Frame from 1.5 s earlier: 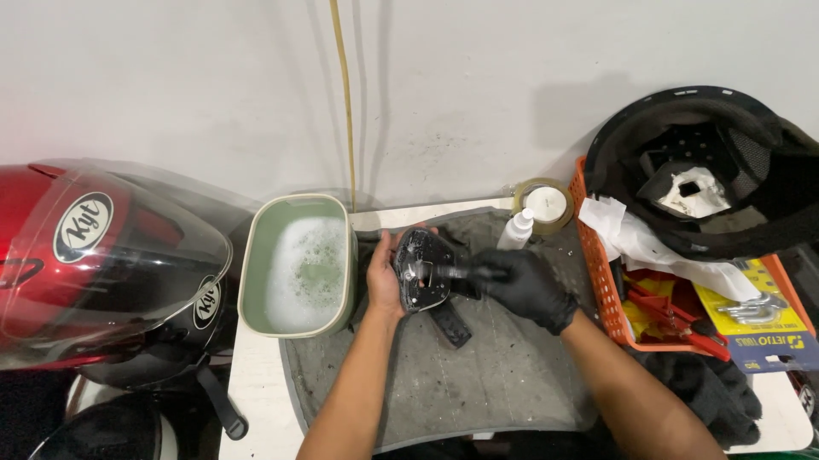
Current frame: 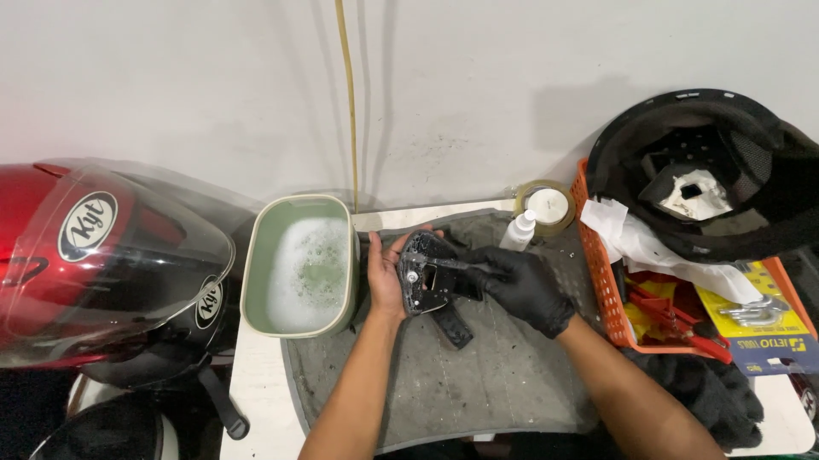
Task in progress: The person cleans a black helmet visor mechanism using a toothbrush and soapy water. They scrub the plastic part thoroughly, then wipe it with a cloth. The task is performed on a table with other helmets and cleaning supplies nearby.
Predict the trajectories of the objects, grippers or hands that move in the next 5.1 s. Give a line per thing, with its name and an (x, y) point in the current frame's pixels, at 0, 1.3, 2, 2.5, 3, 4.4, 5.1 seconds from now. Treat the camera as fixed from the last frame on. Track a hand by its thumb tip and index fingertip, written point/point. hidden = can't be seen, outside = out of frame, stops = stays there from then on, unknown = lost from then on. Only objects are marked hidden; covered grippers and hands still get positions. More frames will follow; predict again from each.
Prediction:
black plastic visor mechanism: (426, 272) (418, 266) (399, 256) (398, 253) (393, 252) (415, 265) (414, 264)
clear toothbrush: (453, 263) (456, 275) (464, 257) (468, 270) (468, 259) (472, 256) (469, 253)
left hand: (368, 233)/(429, 224) (398, 240)/(407, 220) (364, 245)/(367, 226) (355, 248)/(356, 232) (351, 251)/(352, 236) (391, 234)/(397, 234) (385, 233)/(392, 239)
right hand: (469, 285)/(464, 264) (476, 292)/(471, 272) (480, 273)/(476, 257) (490, 272)/(490, 257) (484, 270)/(482, 255) (491, 273)/(489, 256) (488, 276)/(484, 256)

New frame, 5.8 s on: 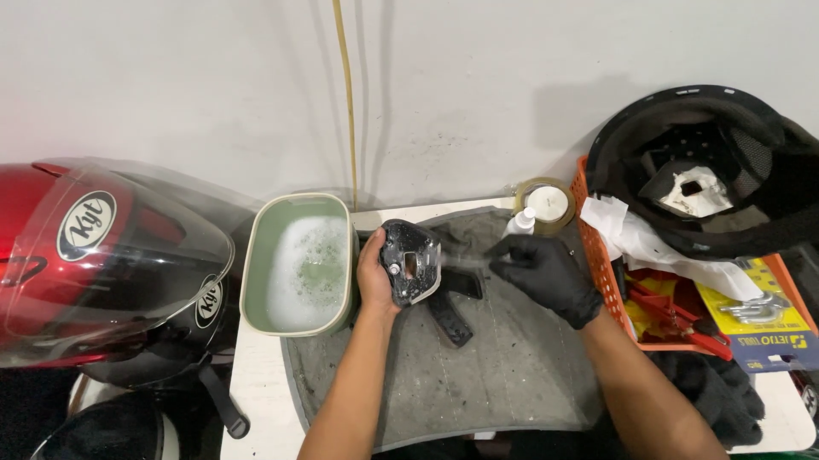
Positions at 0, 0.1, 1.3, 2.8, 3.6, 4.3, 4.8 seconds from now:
black plastic visor mechanism: (411, 262) (411, 262) (413, 263) (425, 272) stops
clear toothbrush: (468, 258) (467, 278) (470, 262) (457, 258) (458, 249) (452, 266) (449, 273)
left hand: (384, 229)/(393, 234) (384, 229)/(393, 234) (386, 231)/(395, 234) (397, 236)/(404, 235) (392, 235)/(402, 238) (382, 234)/(413, 237) (372, 234)/(413, 236)
right hand: (486, 269)/(485, 256) (486, 273)/(485, 259) (490, 266)/(489, 248) (480, 267)/(477, 252) (479, 265)/(476, 249) (475, 272)/(474, 254) (467, 281)/(465, 265)

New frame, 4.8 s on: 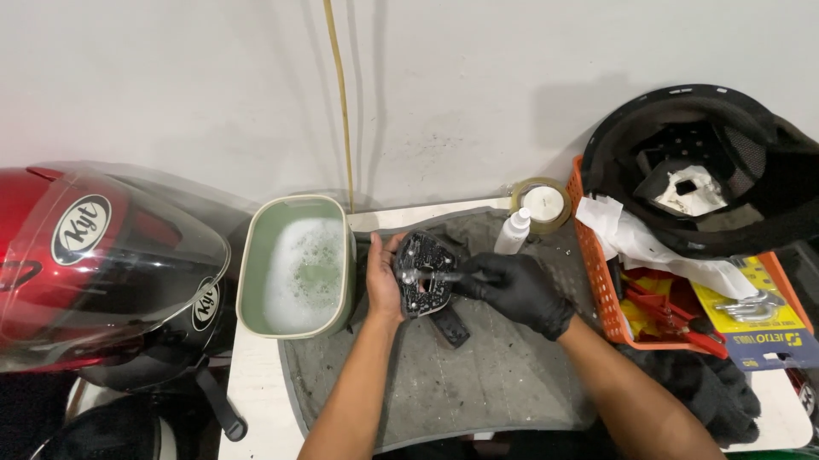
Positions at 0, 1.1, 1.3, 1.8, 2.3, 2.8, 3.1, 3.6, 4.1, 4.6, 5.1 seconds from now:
clear toothbrush: (445, 275) (453, 250) (450, 257) (444, 280) (454, 248) (444, 268) (449, 258) (443, 275) (454, 249) (447, 295) (448, 273)
left hand: (368, 236)/(410, 237) (350, 242)/(414, 240) (349, 243)/(418, 239) (351, 245)/(419, 241) (349, 247)/(414, 241) (348, 246)/(418, 242) (347, 244)/(417, 241) (363, 243)/(414, 243) (397, 252)/(415, 247) (406, 249)/(417, 245) (406, 248)/(419, 242)
right hand: (463, 282)/(460, 267) (471, 269)/(470, 253) (470, 273)/(467, 256) (462, 285)/(460, 265) (474, 264)/(473, 249) (466, 278)/(463, 262) (472, 277)/(467, 258) (467, 281)/(464, 257) (473, 262)/(471, 251) (460, 294)/(457, 276) (463, 286)/(459, 269)

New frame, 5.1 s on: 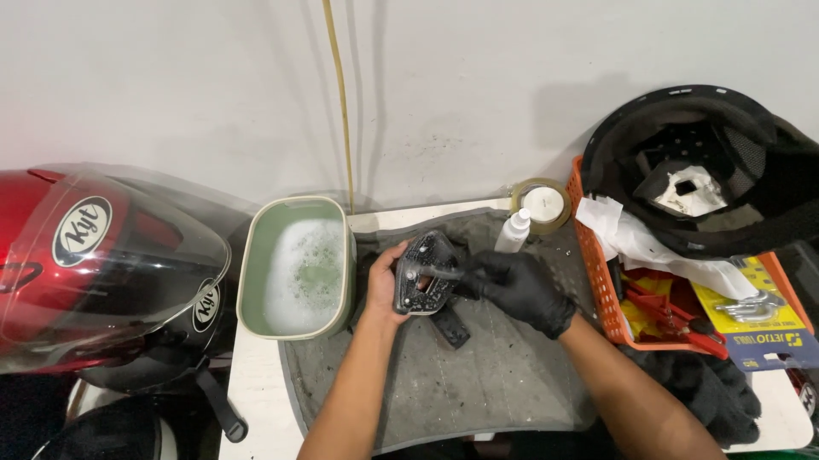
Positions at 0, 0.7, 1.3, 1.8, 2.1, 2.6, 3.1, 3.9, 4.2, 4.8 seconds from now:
clear toothbrush: (448, 273) (447, 268) (453, 251) (442, 278) (447, 263) (450, 263) (451, 260) (455, 247) (454, 247) (462, 244)
left hand: (406, 248)/(419, 242) (402, 241)/(414, 244) (396, 235)/(408, 245) (403, 234)/(410, 250) (402, 234)/(409, 248) (398, 230)/(407, 245) (395, 229)/(405, 243) (400, 232)/(410, 245) (401, 234)/(409, 248) (396, 234)/(403, 247)
right hand: (463, 287)/(459, 269) (467, 280)/(465, 262) (473, 272)/(470, 253) (461, 282)/(459, 267) (465, 279)/(465, 260) (471, 270)/(471, 253) (470, 277)/(470, 258) (472, 265)/(472, 248) stops

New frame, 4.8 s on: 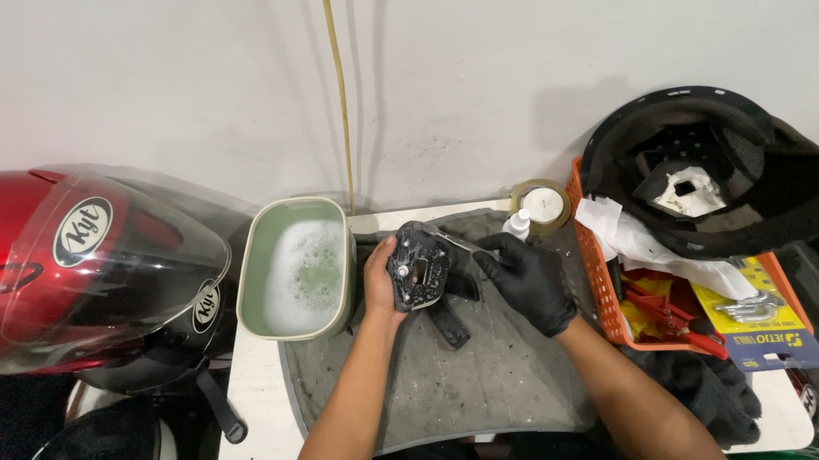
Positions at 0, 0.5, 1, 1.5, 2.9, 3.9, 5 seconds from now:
clear toothbrush: (462, 244) (459, 256) (460, 254) (465, 255) (462, 281) (469, 257) (448, 286)
left hand: (397, 234)/(403, 247) (393, 230)/(399, 246) (380, 231)/(389, 244) (376, 229)/(383, 241) (379, 231)/(388, 245) (378, 230)/(387, 245) (394, 237)/(398, 248)
right hand: (476, 261)/(476, 246) (475, 264)/(477, 251) (485, 260)/(485, 249) (485, 264)/(486, 252) (481, 280)/(481, 263) (487, 268)/(489, 253) (463, 295)/(463, 281)

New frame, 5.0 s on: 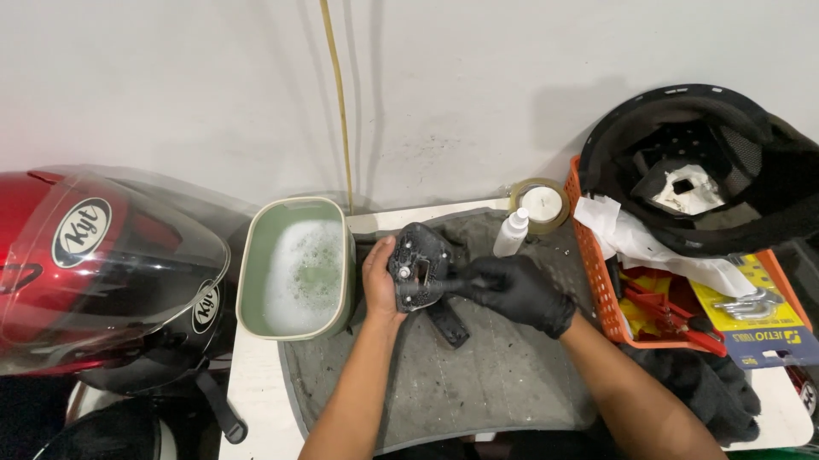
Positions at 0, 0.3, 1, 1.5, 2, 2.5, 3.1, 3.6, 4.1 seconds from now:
clear toothbrush: (447, 285) (445, 274) (445, 260) (441, 284) (447, 260) (452, 251) (455, 243) (443, 264) (439, 287)
left hand: (392, 236)/(397, 247) (399, 239)/(407, 243) (373, 239)/(411, 244) (372, 240)/(409, 247) (380, 237)/(405, 245) (390, 236)/(405, 246) (401, 242)/(403, 248) (399, 242)/(404, 246) (381, 236)/(405, 240)
right hand: (462, 294)/(462, 280) (465, 287)/(463, 272) (462, 276)/(461, 261) (460, 289)/(458, 272) (465, 273)/(467, 259) (471, 265)/(471, 255) (477, 257)/(478, 249) (467, 272)/(468, 258) (461, 293)/(457, 280)

